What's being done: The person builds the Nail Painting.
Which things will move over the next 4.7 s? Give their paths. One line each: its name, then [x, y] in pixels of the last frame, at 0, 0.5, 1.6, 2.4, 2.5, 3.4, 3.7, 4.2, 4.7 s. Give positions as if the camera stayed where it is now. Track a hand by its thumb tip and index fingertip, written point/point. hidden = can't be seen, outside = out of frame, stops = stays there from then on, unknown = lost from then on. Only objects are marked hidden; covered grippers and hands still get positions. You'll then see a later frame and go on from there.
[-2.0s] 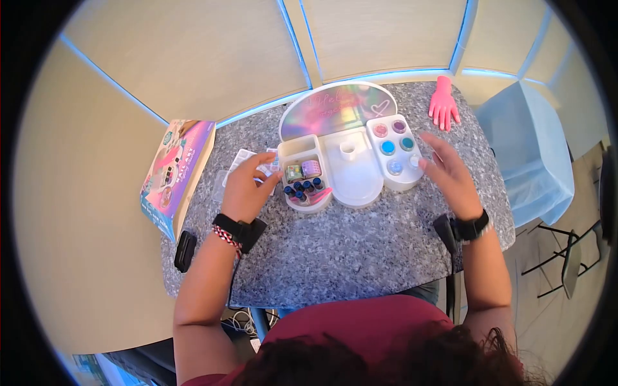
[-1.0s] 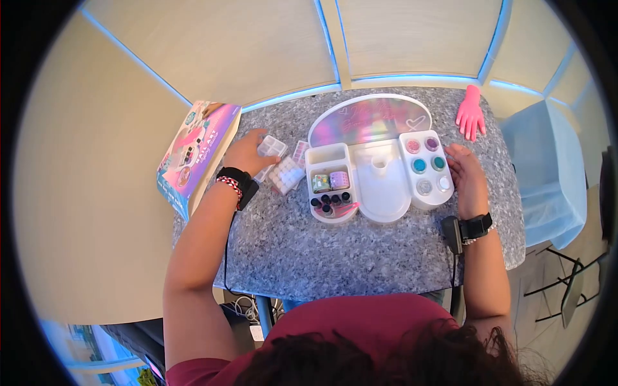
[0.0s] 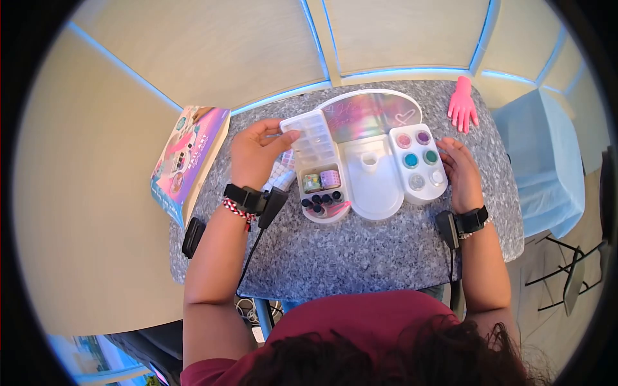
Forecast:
pink patterned nail sticker sheet: [287, 158] [287, 158] [287, 158] [287, 158] [287, 158] [287, 158] [279, 158] [252, 134] [309, 147]
left hand: [294, 132]/[287, 122] [304, 143]/[292, 130] [316, 157]/[316, 143] [243, 172]/[232, 157] [241, 171]/[231, 158] [272, 146]/[268, 139] [282, 163]/[275, 149] [258, 140]/[247, 134] [312, 152]/[307, 147]
right hand: [450, 143]/[442, 137] [449, 144]/[441, 137] [449, 144]/[442, 138] [452, 143]/[444, 136] [457, 142]/[450, 135] [461, 144]/[456, 137] stops

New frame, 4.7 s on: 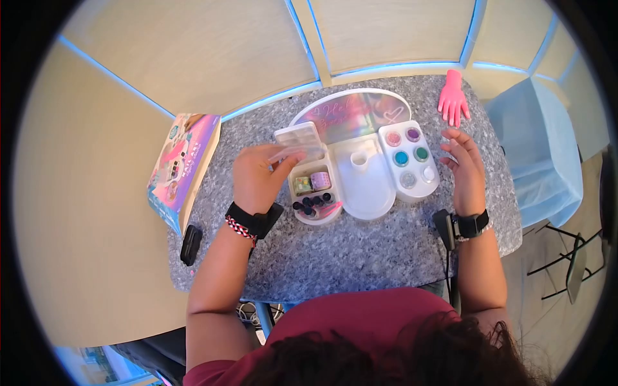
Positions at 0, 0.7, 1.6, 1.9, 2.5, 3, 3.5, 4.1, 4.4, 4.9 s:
pink patterned nail sticker sheet: [293, 153] [303, 159] [303, 166] stops
pink practice hand: [453, 97] [453, 97] [453, 97] [453, 97] [453, 97] [452, 92] [439, 85] [355, 166] [349, 167] [344, 169]
white nail salon organizer with holographic back: [358, 157] [358, 157] [358, 157] [358, 157] [358, 157] [358, 159] [359, 165] [348, 170] stops
left hand: [300, 156]/[295, 151] [261, 158]/[252, 154] [258, 171]/[250, 166] [277, 171]/[276, 171] [291, 167]/[297, 165] [280, 160]/[276, 137] [291, 190]/[285, 168] [290, 192]/[285, 170] [290, 192]/[283, 169] [287, 186]/[277, 166]
right hand: [452, 140]/[446, 131] [314, 151]/[315, 147] [418, 190]/[425, 151] [434, 195]/[445, 153] [447, 179]/[454, 151] [438, 110]/[448, 87] [433, 97]/[429, 64] [361, 195]/[364, 148] [358, 193]/[355, 152] [349, 197]/[354, 160]

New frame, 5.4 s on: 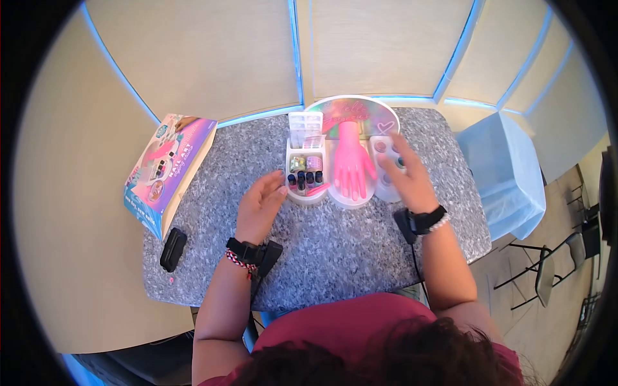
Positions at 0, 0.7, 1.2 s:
left hand: [283, 188]/[278, 170] [241, 171]/[251, 188] [231, 170]/[238, 198]
right hand: [380, 158]/[392, 132] [441, 155]/[430, 166] [439, 156]/[440, 180]

